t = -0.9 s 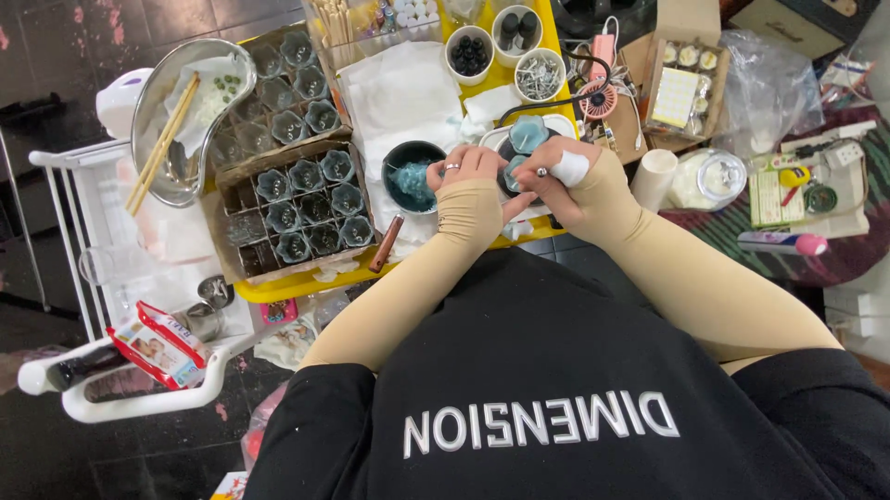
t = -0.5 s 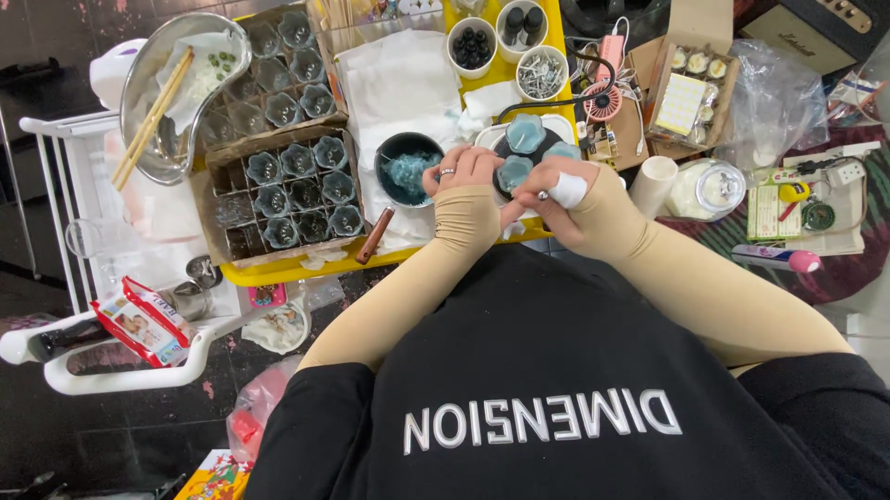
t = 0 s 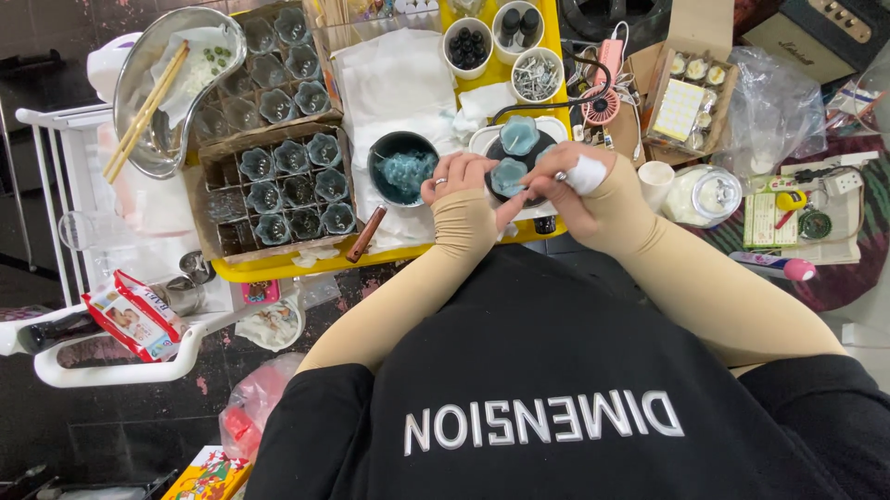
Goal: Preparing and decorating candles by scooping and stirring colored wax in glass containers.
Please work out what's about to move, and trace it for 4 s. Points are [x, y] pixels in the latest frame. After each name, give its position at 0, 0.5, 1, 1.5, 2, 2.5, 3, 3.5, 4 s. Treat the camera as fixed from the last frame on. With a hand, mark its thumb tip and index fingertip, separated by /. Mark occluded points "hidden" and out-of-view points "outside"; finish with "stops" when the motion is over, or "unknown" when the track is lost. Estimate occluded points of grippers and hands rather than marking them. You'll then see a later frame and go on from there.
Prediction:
faceted glass cup of blue wax: [509, 176] [489, 184] [418, 211] [359, 225] [323, 229] [325, 223] [334, 217] stops
thin metal stirring spoon: [545, 182] [544, 162] [422, 214] [350, 215] [314, 221] [322, 218] [344, 238] [354, 242] [354, 238]
left hand: [525, 202]/[495, 165] [500, 209]/[479, 168] [421, 238]/[409, 194] [360, 252]/[352, 212] [324, 252]/[317, 216] [325, 245]/[318, 209] [336, 240]/[328, 204] stops
right hand: [536, 184]/[535, 185] [563, 147]/[557, 155] [485, 218]/[455, 234] [411, 221]/[377, 235] [371, 239]/[339, 248] [350, 246]/[347, 246] [371, 288]/[381, 274] [382, 284]/[393, 274] [390, 281]/[398, 265]

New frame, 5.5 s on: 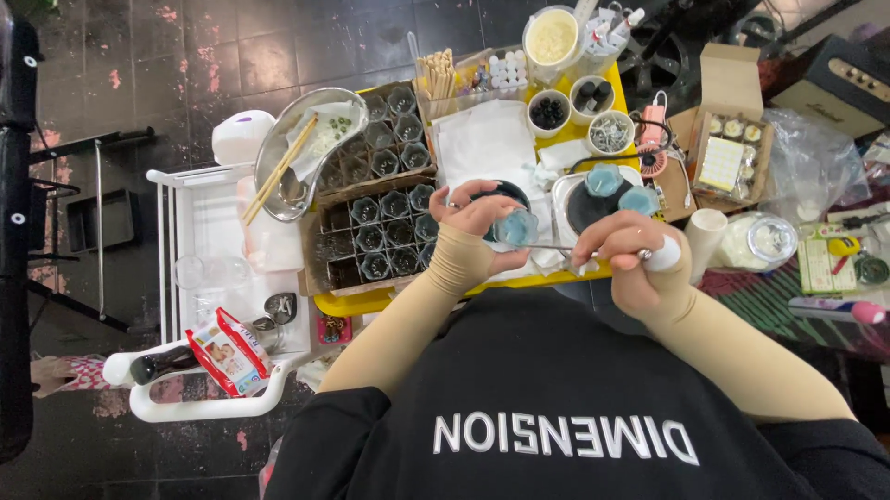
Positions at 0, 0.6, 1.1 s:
thin metal stirring spoon: [563, 249] [561, 248] [550, 226]
right hand: [611, 260]/[601, 257] [605, 240]/[600, 250] [591, 225]/[585, 226]

